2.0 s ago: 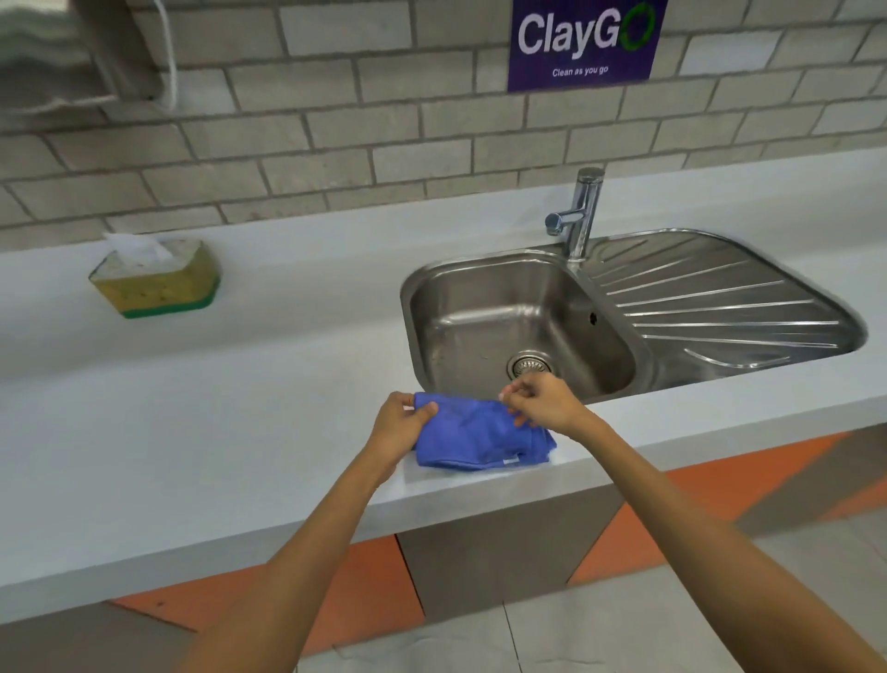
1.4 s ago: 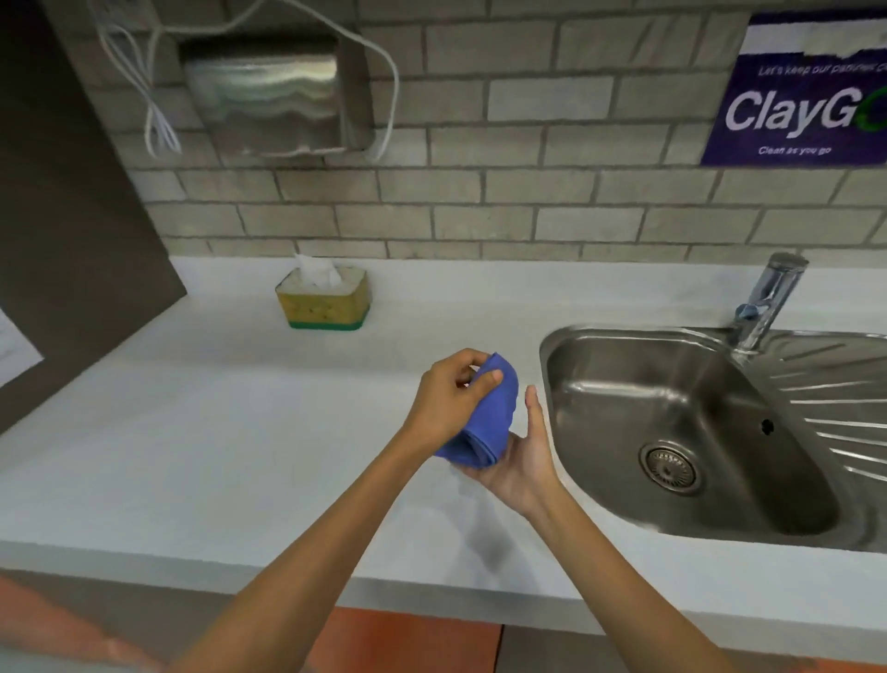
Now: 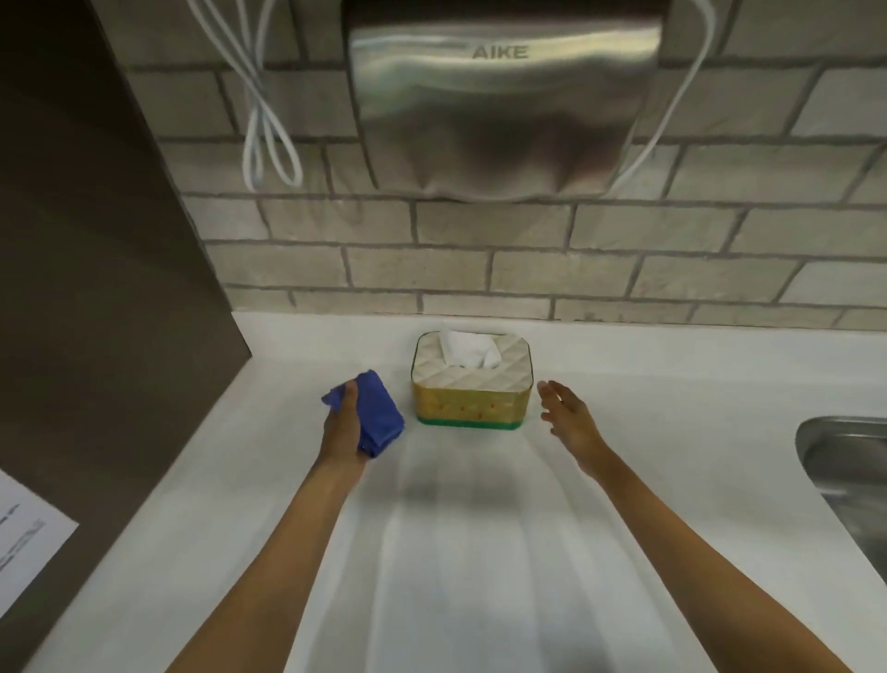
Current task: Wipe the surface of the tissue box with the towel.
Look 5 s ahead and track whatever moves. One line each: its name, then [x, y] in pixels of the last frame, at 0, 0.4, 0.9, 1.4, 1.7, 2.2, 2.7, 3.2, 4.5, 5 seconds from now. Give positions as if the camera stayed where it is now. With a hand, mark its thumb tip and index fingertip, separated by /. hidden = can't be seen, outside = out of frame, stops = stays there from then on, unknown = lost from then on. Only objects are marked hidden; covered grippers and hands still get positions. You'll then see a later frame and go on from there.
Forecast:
blue towel: [369, 412] [400, 376] [405, 410] [406, 504] [410, 497] [415, 468] [418, 457] [463, 462] [446, 474] [461, 494]
yellow and green tissue box: [471, 380] [473, 379] [484, 420] [501, 517] [503, 510] [502, 488] [502, 476] [511, 470] [508, 462] [507, 458]
left hand: [359, 389]/[377, 391] [422, 366]/[410, 370] [426, 397]/[419, 412] [435, 456]/[424, 489] [461, 458]/[432, 475] [460, 424]/[423, 465] [432, 414]/[430, 456] [495, 472]/[446, 422] [473, 489]/[460, 432] [488, 519]/[490, 459]
right hand: [538, 382]/[545, 382] [526, 385]/[517, 382] [545, 421]/[540, 415] [588, 500]/[572, 493] [577, 502]/[572, 479] [556, 555]/[563, 424] [555, 543]/[564, 430] [556, 530]/[563, 431] [559, 523]/[563, 428] [559, 520]/[566, 424]

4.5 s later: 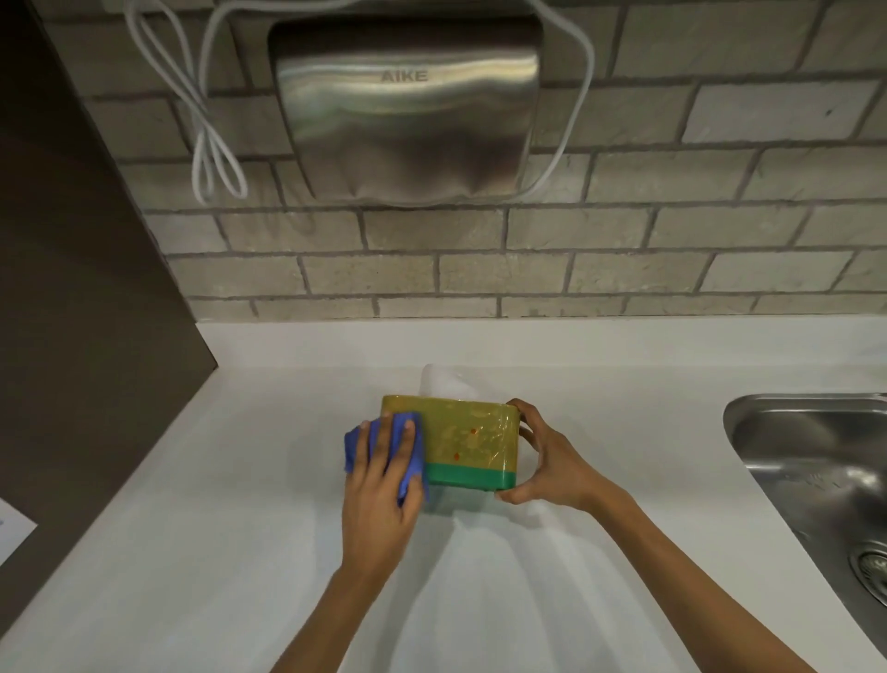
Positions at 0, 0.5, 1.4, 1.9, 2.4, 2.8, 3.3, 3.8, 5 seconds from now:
blue towel: [387, 452] [401, 470] [463, 440] [477, 434] [466, 436] [386, 420] [403, 498] [434, 518] [397, 494]
yellow and green tissue box: [449, 443] [450, 439] [450, 435] [456, 433] [449, 434] [450, 453] [436, 466] [445, 454] [438, 441]
left hand: [413, 466]/[402, 416] [427, 492]/[430, 438] [502, 467]/[489, 422] [528, 446]/[510, 404] [508, 455]/[495, 412] [401, 417]/[364, 401] [397, 458]/[397, 482] [452, 483]/[442, 495] [407, 458]/[401, 457]
right hand: [495, 494]/[496, 407] [495, 491]/[502, 405] [493, 490]/[501, 400] [499, 488]/[508, 401] [496, 486]/[504, 409] [491, 507]/[499, 425] [469, 548]/[475, 468] [510, 527]/[508, 467] [491, 397]/[484, 406]

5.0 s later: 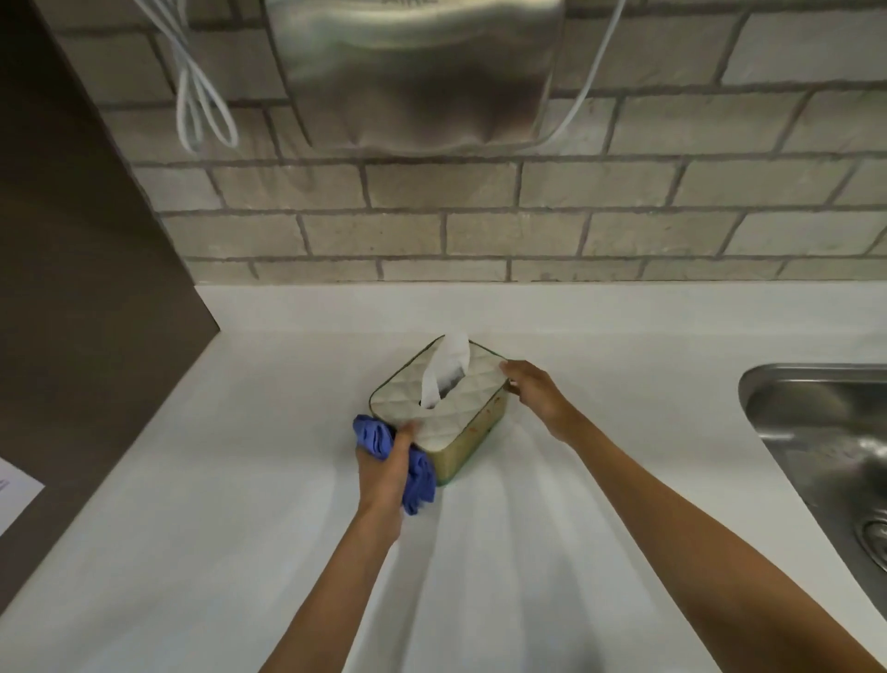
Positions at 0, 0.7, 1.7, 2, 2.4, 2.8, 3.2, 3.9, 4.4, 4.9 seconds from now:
blue towel: [402, 461] [396, 479] [409, 431] [452, 418] [447, 428] [446, 431] [461, 419] [476, 446] [504, 433] [530, 422]
yellow and green tissue box: [443, 408] [478, 456] [500, 445] [512, 437] [507, 434] [506, 433] [508, 436] [498, 435] [500, 428] [500, 424]
left hand: [413, 425]/[406, 424] [414, 438]/[409, 452] [412, 385]/[419, 426] [458, 404]/[438, 372] [465, 439]/[456, 400] [468, 445]/[457, 406] [494, 420]/[472, 387] [526, 445]/[501, 432] [543, 445]/[524, 417] [580, 453]/[561, 417]
right hand: [499, 364]/[491, 373] [553, 447]/[552, 440] [550, 505]/[558, 386] [550, 487]/[551, 389] [550, 484]/[549, 389] [550, 483]/[550, 389] [549, 489]/[553, 391] [540, 490]/[554, 397] [545, 484]/[560, 400] [546, 484]/[561, 399]

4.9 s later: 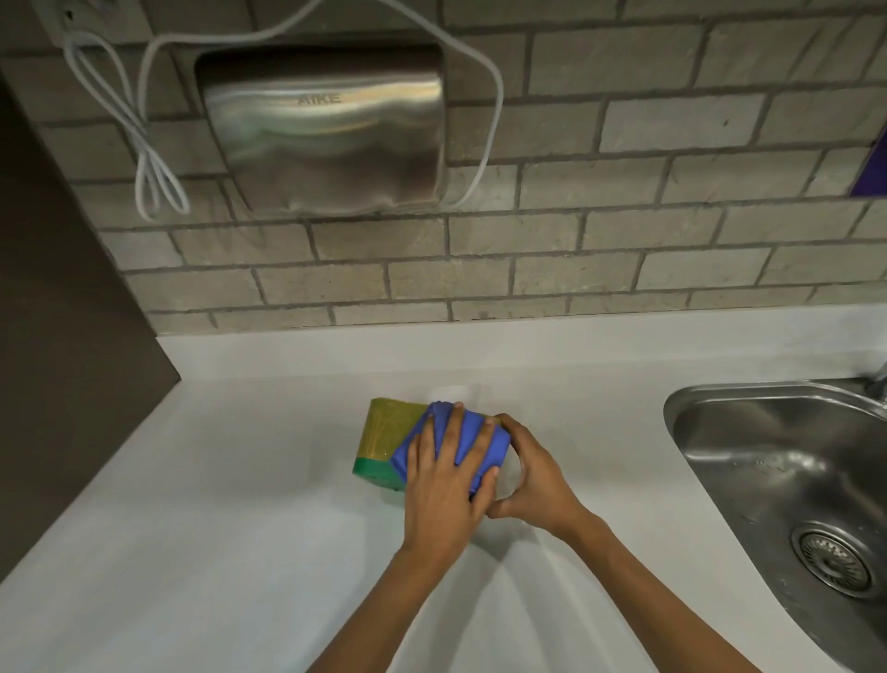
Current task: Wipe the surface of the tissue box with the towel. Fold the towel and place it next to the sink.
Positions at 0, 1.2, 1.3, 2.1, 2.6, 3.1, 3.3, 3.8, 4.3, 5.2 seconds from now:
blue towel: [453, 444] [363, 435] [362, 448] [391, 484] [383, 518] [412, 551] [426, 582] [484, 603] [712, 625] outside
yellow and green tissue box: [427, 447] [425, 461] [422, 466] [415, 452] stops
left hand: [496, 468]/[484, 438] [362, 431]/[343, 432] [369, 448]/[337, 440] [414, 465]/[385, 471] [363, 467]/[400, 504] [393, 505]/[416, 531] [389, 526]/[448, 563] [472, 557]/[496, 598] [666, 586]/[672, 596] outside
right hand: [471, 502]/[486, 422] [468, 522]/[478, 431] [465, 530]/[475, 439] [469, 507]/[456, 463] [458, 450]/[462, 441] [439, 469]/[468, 459] [429, 551]/[449, 517] [492, 631]/[489, 611] [828, 664]/[819, 646] outside

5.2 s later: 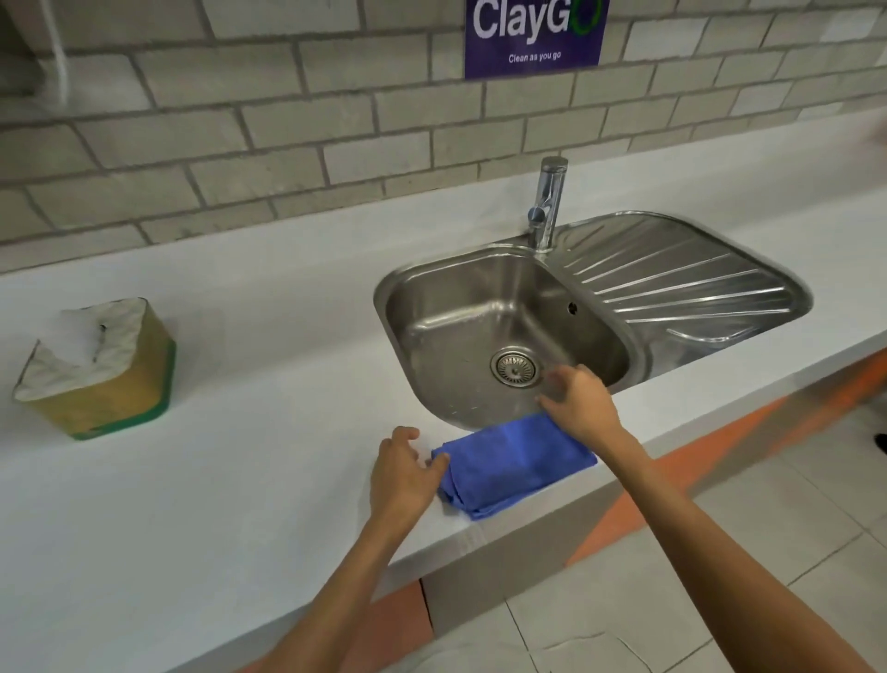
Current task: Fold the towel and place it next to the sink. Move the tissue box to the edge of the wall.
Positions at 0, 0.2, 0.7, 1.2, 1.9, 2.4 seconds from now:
yellow and green tissue box: [100, 369] [100, 369] [100, 369] [100, 365] [102, 346] [88, 318]
left hand: [442, 450]/[414, 430] [383, 420]/[360, 412] [96, 404]/[106, 411] [62, 375]/[91, 402] [5, 351]/[7, 368] outside/[1, 302]
right hand: [541, 399]/[546, 377] [469, 372]/[476, 362] [214, 335]/[224, 339] [138, 314]/[165, 313] [133, 300]/[141, 302] [126, 297]/[141, 294]

